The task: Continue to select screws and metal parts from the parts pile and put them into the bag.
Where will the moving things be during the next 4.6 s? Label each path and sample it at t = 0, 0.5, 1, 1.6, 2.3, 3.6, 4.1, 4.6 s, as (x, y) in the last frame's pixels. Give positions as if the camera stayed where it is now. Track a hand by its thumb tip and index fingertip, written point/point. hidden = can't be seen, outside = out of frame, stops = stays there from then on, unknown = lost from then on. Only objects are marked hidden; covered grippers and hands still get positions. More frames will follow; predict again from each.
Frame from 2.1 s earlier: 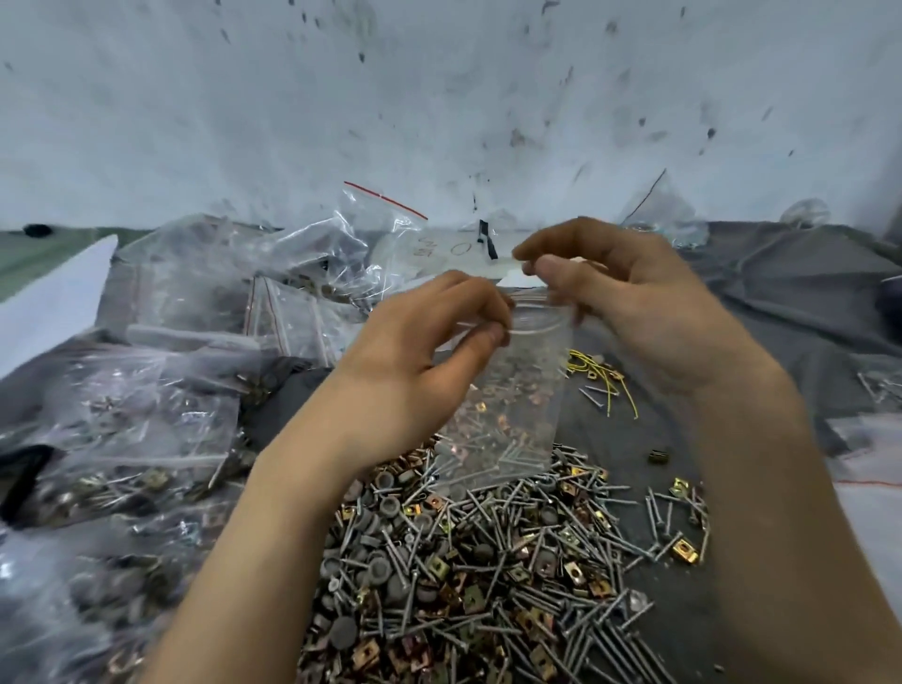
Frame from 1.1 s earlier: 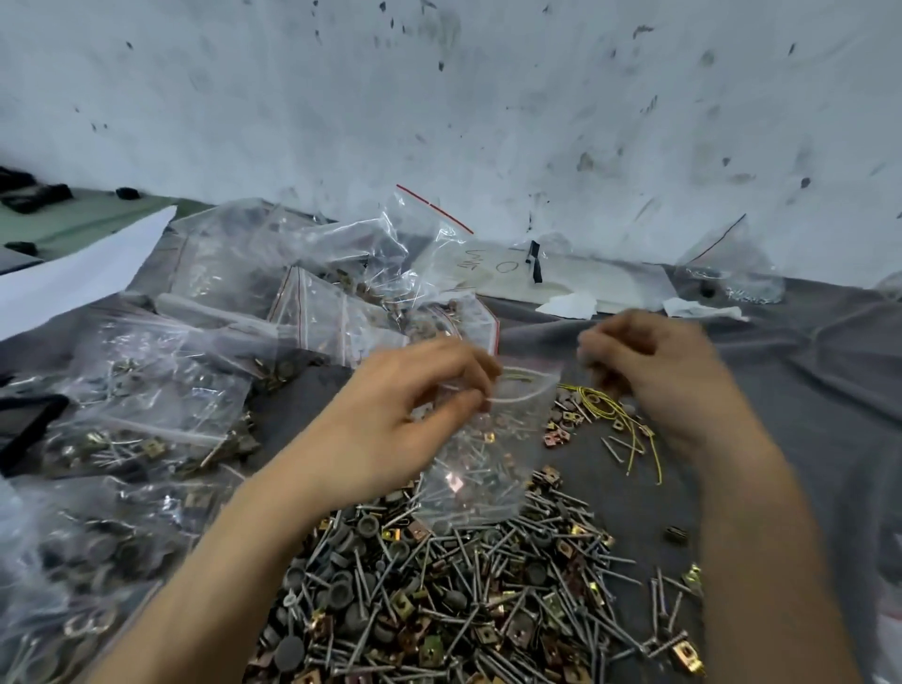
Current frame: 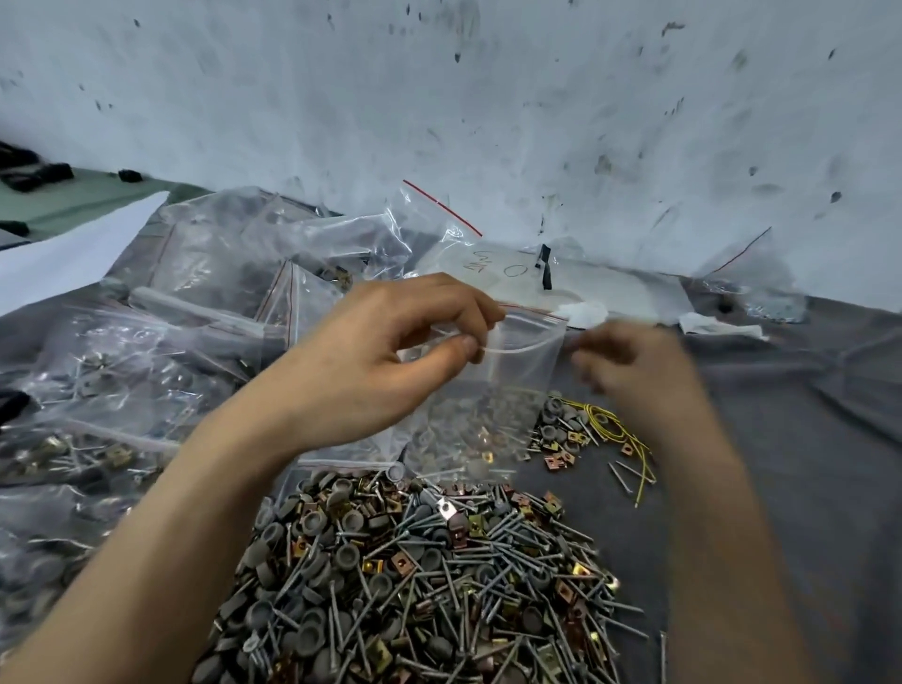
clear zip bag with red stripe: (482, 395) (491, 400) (477, 400) (495, 409) (472, 389) hidden hidden (401, 363)
left hand: (470, 340)/(485, 357) (480, 337)/(497, 350) (474, 345)/(487, 359) (490, 356)/(507, 368) (462, 331)/(477, 340) unknown
right hand: (568, 358)/(555, 349) (543, 437)/(546, 433) (576, 319)/(581, 302) (564, 352)/(561, 352) (551, 457)/(553, 452) unknown

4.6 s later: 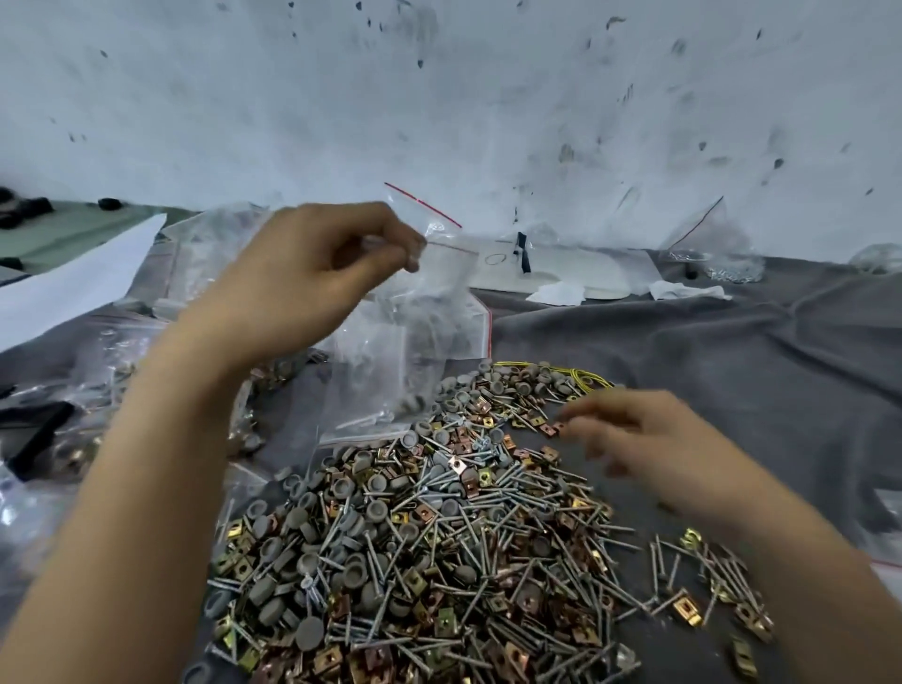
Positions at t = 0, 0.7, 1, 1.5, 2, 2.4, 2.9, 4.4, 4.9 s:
clear zip bag with red stripe: (409, 333) (399, 340) (390, 341) (419, 330) (452, 358) (422, 338) (419, 341) (429, 352) (433, 357)
gray round plastic cap: hidden hidden hidden (489, 323) (471, 289) hidden hidden hidden hidden
left hand: (402, 254)/(420, 263) (376, 273)/(393, 286) (371, 273)/(389, 278) (392, 280)/(402, 286) (434, 309)/(448, 316) (405, 286)/(421, 293) (404, 285)/(421, 293) (417, 300)/(433, 309) (426, 306)/(442, 315)
right hand: (553, 433)/(537, 434) (438, 414)/(433, 408) (423, 434)/(423, 423) (482, 324)/(480, 317) (471, 288)/(470, 283) (490, 358)/(476, 356) (451, 413)/(448, 406) (438, 405)/(436, 408) (486, 304)/(485, 295)

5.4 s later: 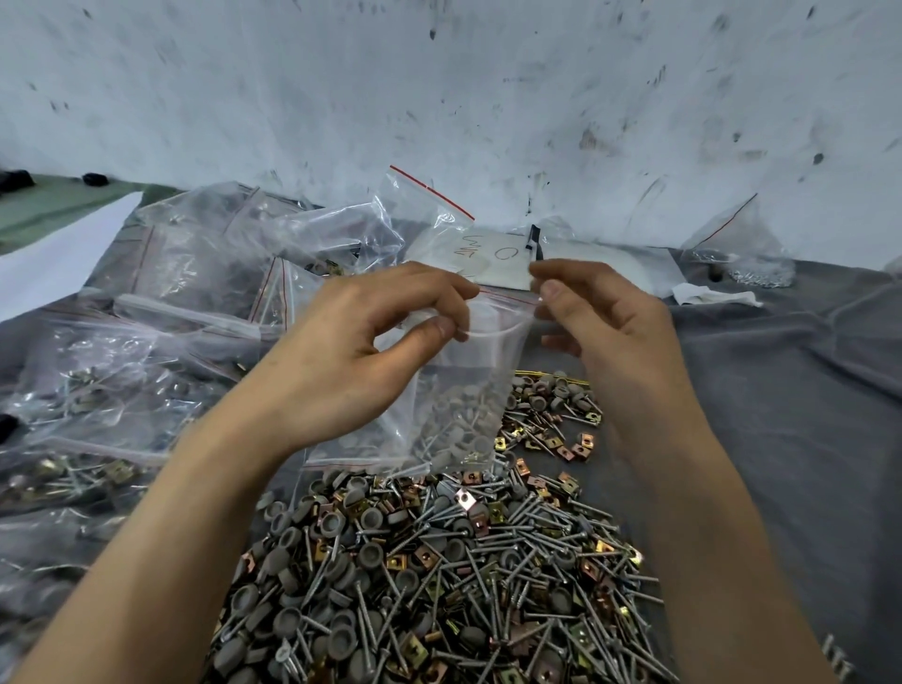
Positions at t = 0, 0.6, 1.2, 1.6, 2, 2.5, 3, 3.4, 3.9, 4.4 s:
clear zip bag with red stripe: (457, 384) (452, 383) (455, 382) (445, 379) (443, 378) (445, 382) (448, 385) (463, 404) (442, 380) (456, 384)
copper-colored metal clip: hidden hidden hidden hidden hidden hidden (534, 383) (504, 331) hidden hidden
left hand: (447, 318)/(465, 332) (442, 316)/(459, 329) (447, 323)/(462, 331) (434, 316)/(453, 325) (430, 313)/(450, 323) (435, 318)/(456, 327) (442, 325)/(460, 333) (462, 346)/(483, 353) (437, 314)/(457, 322) (448, 329)/(471, 341)
right hand: (536, 285)/(528, 272) (510, 393)/(500, 384) (545, 301)/(525, 293) (525, 438)/(517, 431) (523, 448)/(526, 444) (533, 433)/(526, 430) (537, 392)/(527, 371) (506, 323)/(504, 309) (501, 438)/(489, 435) (512, 348)/(521, 333)

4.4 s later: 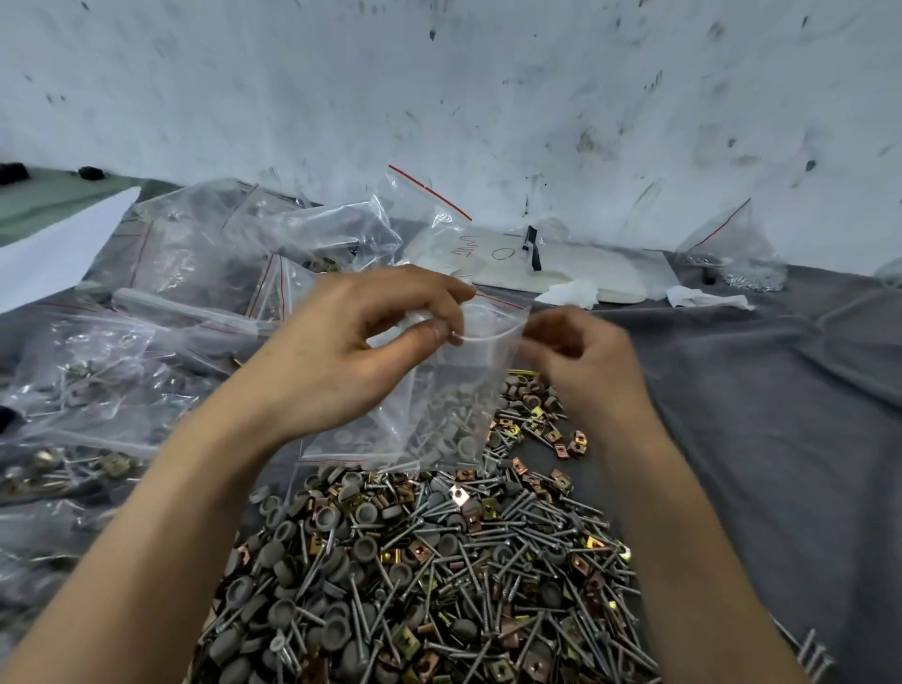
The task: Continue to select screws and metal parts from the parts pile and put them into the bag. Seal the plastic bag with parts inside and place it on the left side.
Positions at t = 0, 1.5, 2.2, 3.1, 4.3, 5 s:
copper-colored metal clip: hidden hidden hidden (525, 297) (456, 284) hidden
copper-colored metal clip: hidden hidden hidden (535, 301) (506, 331) (513, 321)
left hand: (444, 327)/(466, 338) (454, 336)/(472, 344) (438, 318)/(455, 331) (458, 333)/(466, 346) (448, 285)/(444, 297) (490, 361)/(458, 359)
right hand: (507, 346)/(515, 332) (504, 302)/(513, 295) (478, 418)/(476, 408) (526, 306)/(537, 292) (509, 328)/(514, 326) (514, 322)/(516, 319)

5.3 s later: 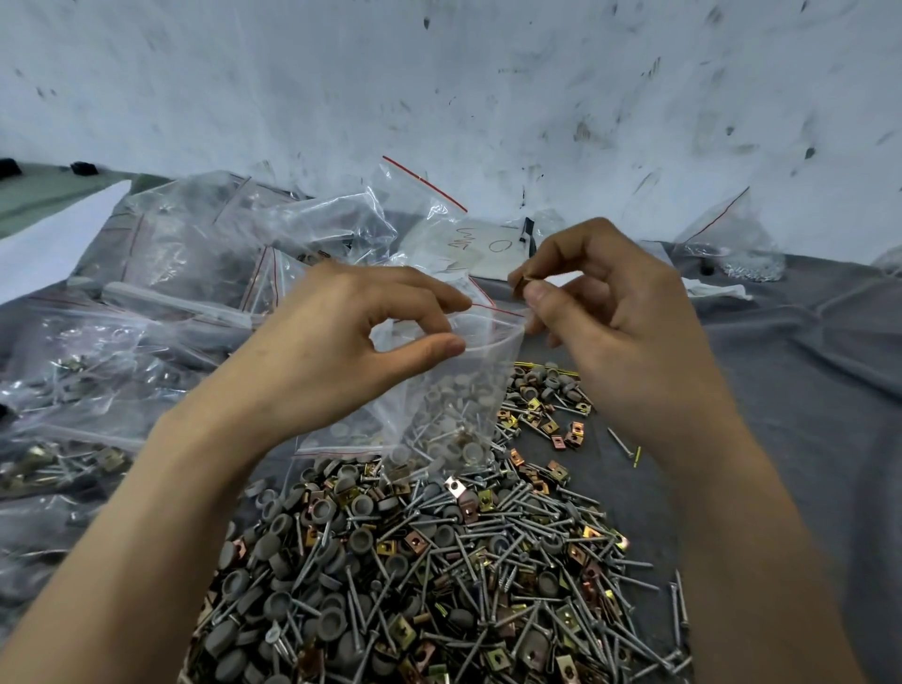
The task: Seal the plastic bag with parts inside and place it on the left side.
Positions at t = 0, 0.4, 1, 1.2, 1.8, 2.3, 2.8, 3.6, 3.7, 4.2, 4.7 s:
brass-colored metal clip: hidden hidden hidden hidden (540, 335) (549, 292) hidden hidden hidden hidden hidden
left hand: (474, 341)/(455, 350) (468, 337)/(458, 348) (461, 330)/(452, 344) (463, 330)/(453, 344) (470, 334)/(457, 347) (476, 338)/(464, 349) (471, 342)/(460, 349) (450, 320)/(441, 333) (452, 320)/(443, 336) (456, 323)/(450, 337) (465, 332)/(458, 338)
right hand: (521, 286)/(526, 280) (550, 289)/(545, 288) (507, 452)/(510, 448) (513, 452)/(507, 450) (543, 335)/(529, 325) (548, 297)/(544, 283) (524, 323)/(509, 313) (502, 478)/(500, 466) (498, 475)/(502, 468) (506, 437)/(509, 440) (492, 289)/(501, 248)

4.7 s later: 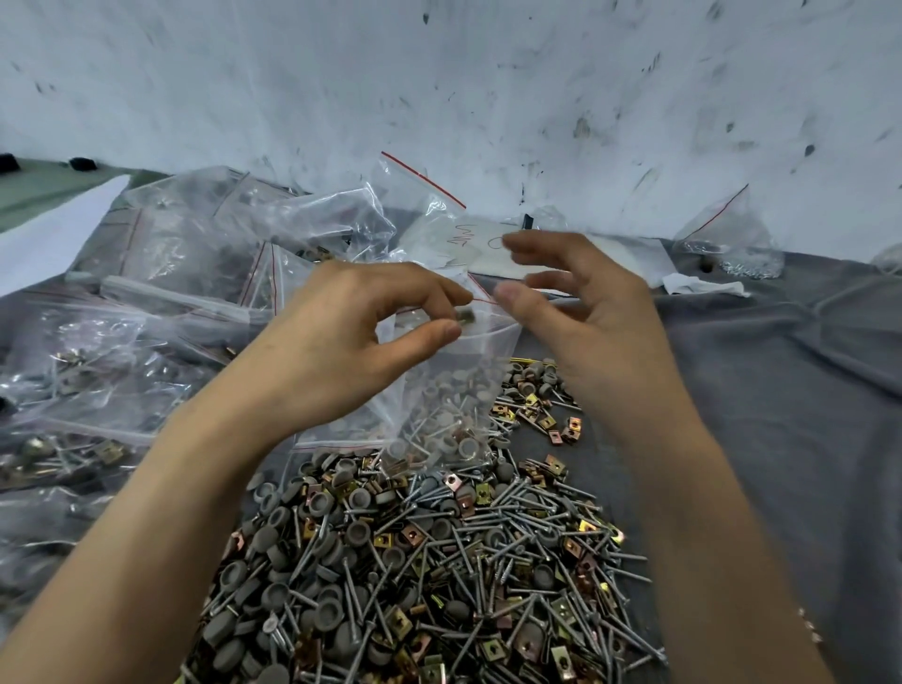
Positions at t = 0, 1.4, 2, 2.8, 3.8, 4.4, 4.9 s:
clear zip bag with red stripe: (448, 381) (507, 243) (511, 238) (496, 217) (445, 339) (400, 379) (393, 357)
left hand: (462, 326)/(454, 331) (434, 302)/(459, 251) (467, 351)/(482, 256) (480, 336)/(479, 240) (405, 269)/(403, 265) (440, 298)/(399, 317) (378, 288)/(391, 292)
right hand: (488, 283)/(497, 242) (532, 272)/(495, 272) (496, 314)/(485, 278) (476, 363)/(476, 304) (490, 366)/(489, 377) (541, 417)/(529, 410) (517, 428)/(520, 422)

